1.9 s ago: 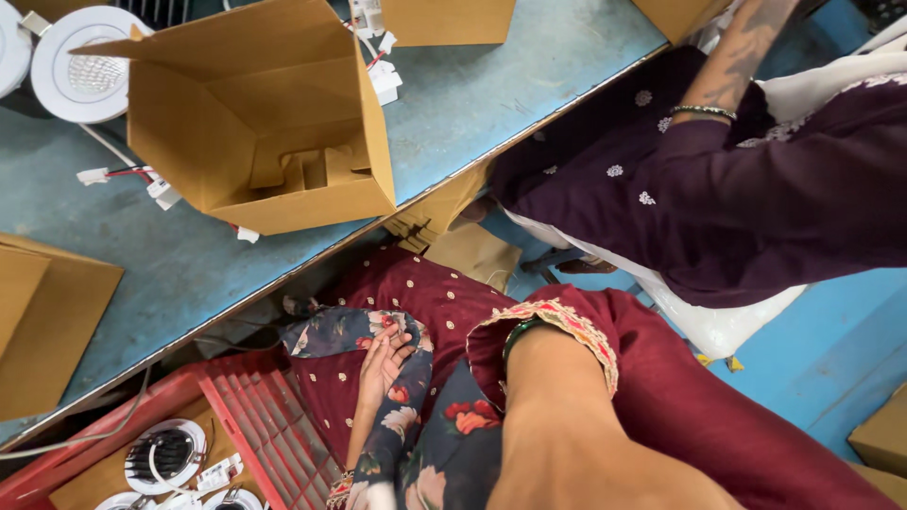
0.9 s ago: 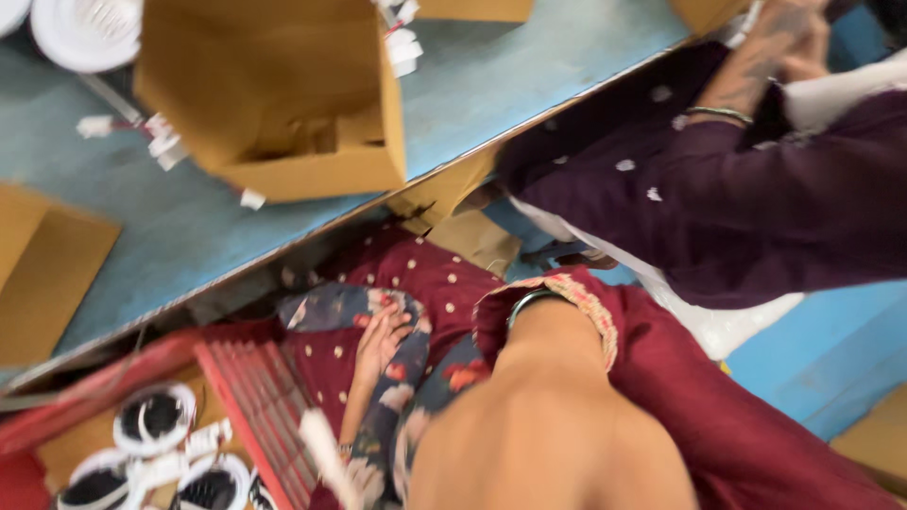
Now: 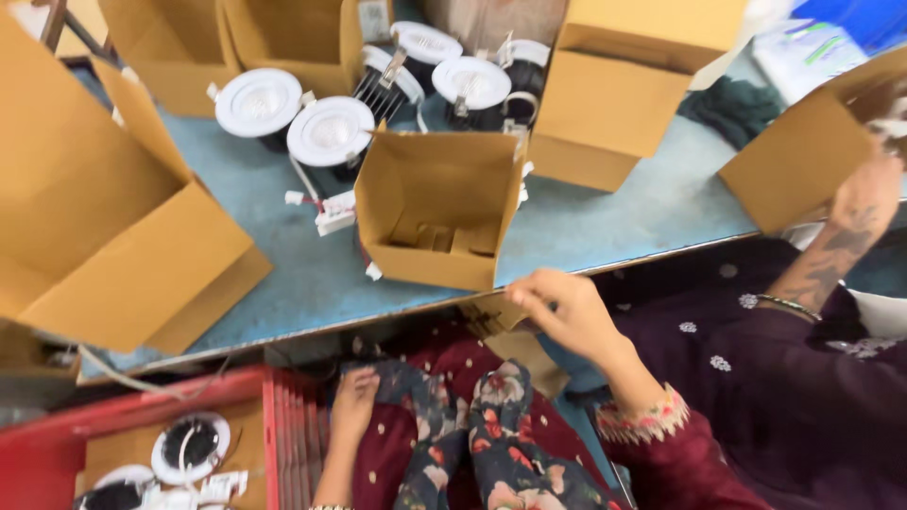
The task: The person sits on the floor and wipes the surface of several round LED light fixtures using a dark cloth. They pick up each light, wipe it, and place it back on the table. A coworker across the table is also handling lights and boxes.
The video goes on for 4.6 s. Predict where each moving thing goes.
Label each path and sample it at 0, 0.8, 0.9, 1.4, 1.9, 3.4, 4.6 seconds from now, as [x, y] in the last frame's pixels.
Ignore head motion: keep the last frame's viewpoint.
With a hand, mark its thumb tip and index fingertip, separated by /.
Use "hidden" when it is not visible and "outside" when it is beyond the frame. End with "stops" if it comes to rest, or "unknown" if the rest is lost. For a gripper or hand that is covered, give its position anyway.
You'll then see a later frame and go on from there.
left hand: [376, 376]/[371, 366] [358, 367]/[362, 362] [358, 368]/[364, 362] [358, 367]/[363, 362] [357, 368]/[362, 362] [357, 370]/[362, 364] [366, 376]/[367, 369]
right hand: [520, 295]/[516, 288] [534, 211]/[533, 223] [532, 211]/[532, 222] [528, 214]/[528, 223] [526, 215]/[527, 226] [523, 219]/[526, 227] [523, 225]/[527, 228]

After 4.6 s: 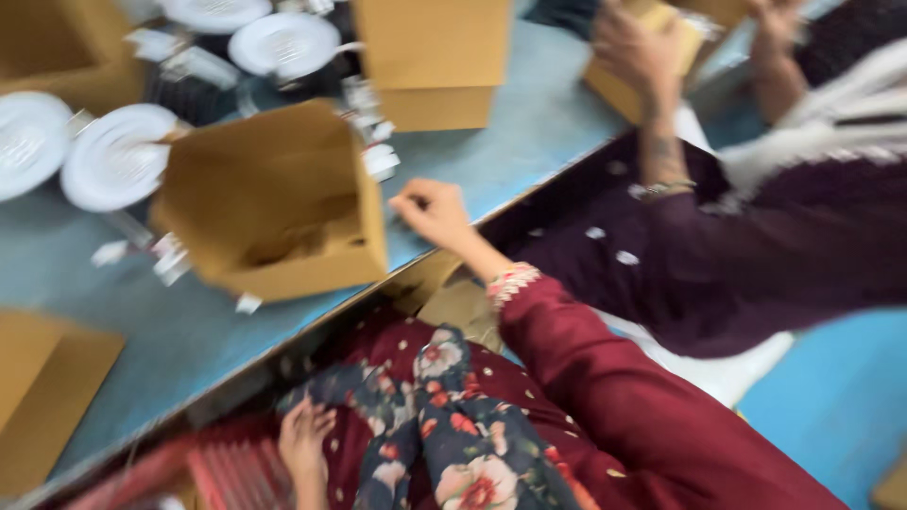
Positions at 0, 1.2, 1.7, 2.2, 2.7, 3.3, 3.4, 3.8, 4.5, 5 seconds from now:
small open cardboard box: [272, 201] [272, 201] [272, 201] [272, 201] [272, 201] [272, 201] [272, 201] [272, 201] [272, 201] [437, 201]
left hand: [305, 408]/[306, 399] [316, 379]/[318, 370] [312, 400]/[311, 389] [320, 410]/[319, 406] [315, 400]/[316, 402] [301, 419]/[304, 416] [304, 413]/[307, 410] [301, 416]/[306, 409] [191, 354]/[142, 324] [430, 339]/[362, 287]
right hand: [394, 203]/[400, 204] [412, 202]/[419, 206] [403, 210]/[411, 210] [400, 204]/[408, 204] [403, 175]/[412, 170] [401, 178]/[412, 176] [401, 181]/[409, 180] [391, 206]/[401, 209] [384, 262]/[378, 199] [507, 210]/[497, 180]

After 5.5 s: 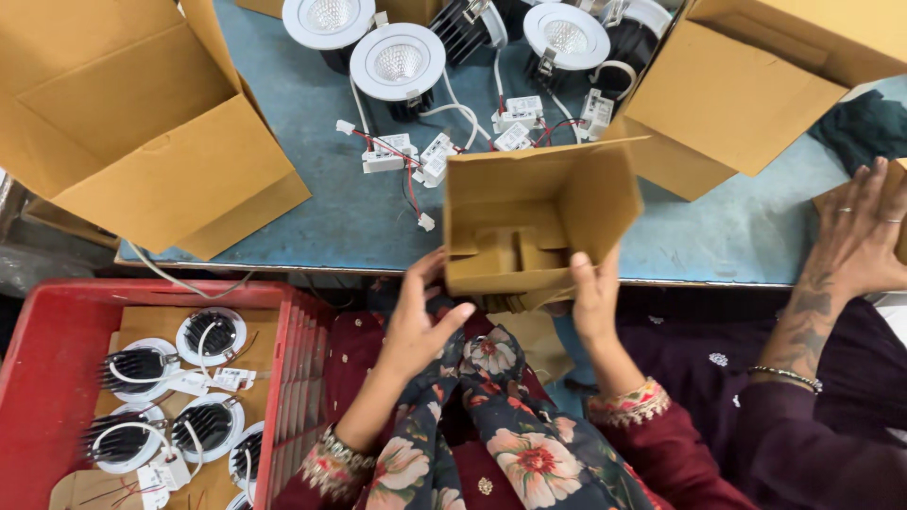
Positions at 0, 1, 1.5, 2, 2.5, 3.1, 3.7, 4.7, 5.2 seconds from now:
small open cardboard box: [536, 220] [484, 210] [490, 209] [498, 199] [499, 201] [495, 197] stops
left hand: [469, 308]/[439, 251] [441, 295]/[414, 252] [466, 307]/[429, 263] [463, 307]/[427, 262] [462, 308]/[431, 267] [462, 301]/[440, 255] [456, 296]/[438, 255] [463, 299]/[445, 272] [460, 294]/[444, 269]
right hand: [579, 254]/[595, 219] [558, 277]/[577, 236] [729, 299]/[731, 290] [579, 251]/[583, 236] [578, 257]/[579, 249] [586, 260]/[585, 253] [588, 261]/[585, 253] [595, 250]/[590, 241] [602, 265]/[603, 242]

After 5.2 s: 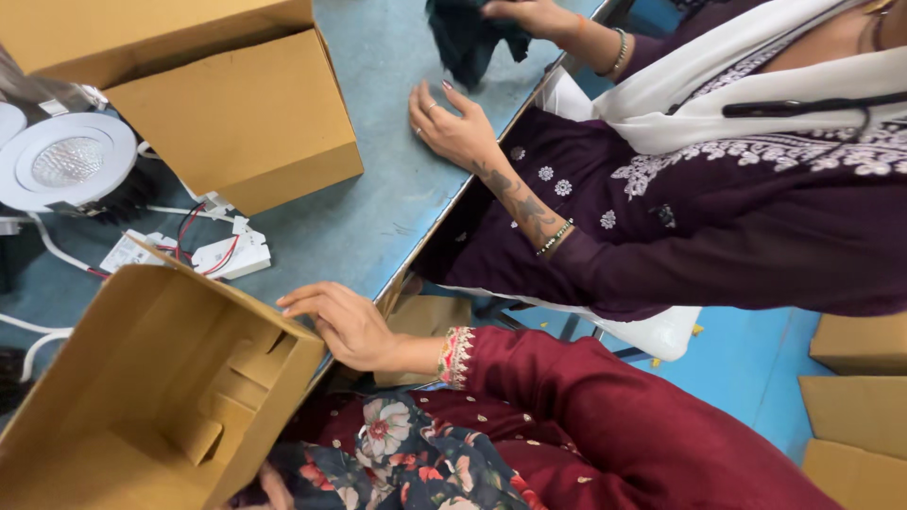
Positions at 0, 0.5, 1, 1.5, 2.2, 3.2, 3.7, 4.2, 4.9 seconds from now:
small open cardboard box: [156, 390] [176, 390] [200, 354] [222, 362] [182, 396] [198, 379] [200, 384] [207, 393] [223, 390]
left hand: [266, 449]/[216, 465] [273, 456]/[232, 445] [281, 462]/[236, 469] [291, 482]/[233, 483] [263, 501]/[189, 503] [200, 489]/[183, 486] [196, 495]/[178, 492] outside/[174, 506] outside
right hand: [322, 319]/[294, 312] [322, 310]/[298, 298] [325, 292]/[318, 279] [321, 284]/[321, 267] [319, 322]/[315, 321] [320, 327]/[318, 314] [321, 335]/[319, 318] [308, 339]/[296, 316] [314, 323]/[300, 308]

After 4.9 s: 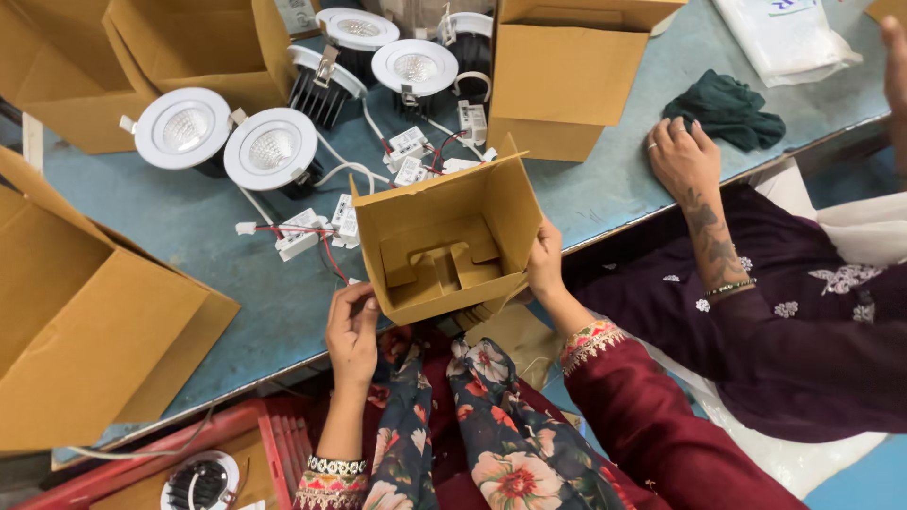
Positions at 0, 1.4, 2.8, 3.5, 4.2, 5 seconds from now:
small open cardboard box: [448, 238] [484, 215] [483, 219] [465, 207] [270, 330] [282, 324]
left hand: [373, 300]/[371, 289] [386, 301]/[383, 294] [390, 302]/[387, 293] [383, 377]/[330, 312] [243, 419]/[162, 389] [280, 415]/[185, 404]
right hand: [525, 231]/[516, 217] [528, 236]/[527, 230] [527, 238]/[525, 228] [515, 259]/[513, 238] [402, 389]/[390, 358] [417, 419]/[403, 329]

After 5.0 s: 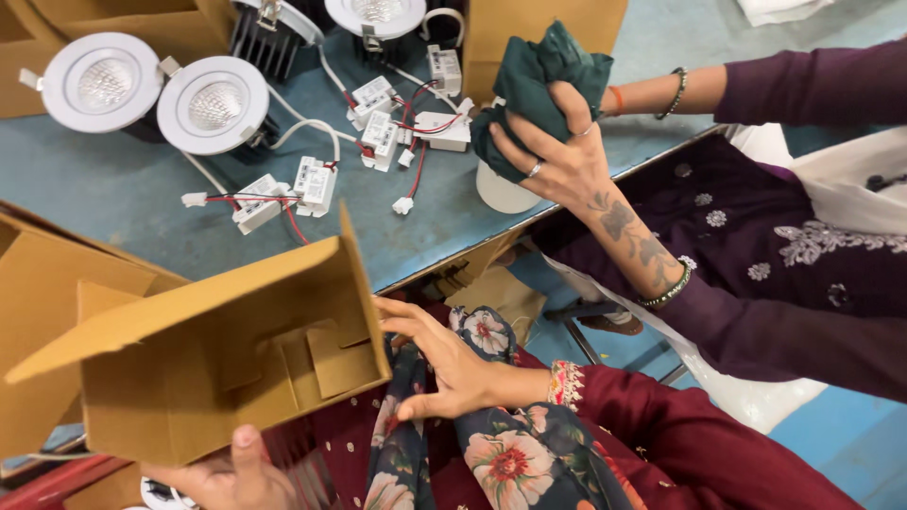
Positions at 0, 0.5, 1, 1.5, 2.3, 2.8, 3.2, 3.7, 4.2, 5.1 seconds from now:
small open cardboard box: [227, 354] [377, 250] [427, 260] [516, 305] [701, 157] outside stops
dark green cloth: [546, 85] [546, 85] [546, 85] [546, 85] [494, 144] [377, 160] [370, 138] [370, 190] [375, 124] [315, 229]
white plastic bottle: [506, 184] [506, 184] [506, 184] [506, 184] [486, 153] [473, 132] [409, 165] [395, 126] [413, 167] [499, 99]
left hand: [249, 425]/[139, 419] [200, 455]/[236, 329] [156, 397]/[237, 290] [402, 278]/[365, 223] [474, 132]/[481, 91] [323, 135]/[330, 117] [352, 182]/[355, 135] [355, 196]/[347, 174] [355, 148]/[367, 105] [257, 234]/[276, 207]
right hand: [400, 416]/[380, 322] [472, 262]/[472, 239] [525, 233]/[513, 230] [594, 271]/[578, 271] [767, 219]/[766, 194] [449, 189]/[518, 100] [438, 188]/[425, 107] [452, 142]/[348, 107] [411, 199]/[448, 105] [477, 135]/[556, 73]

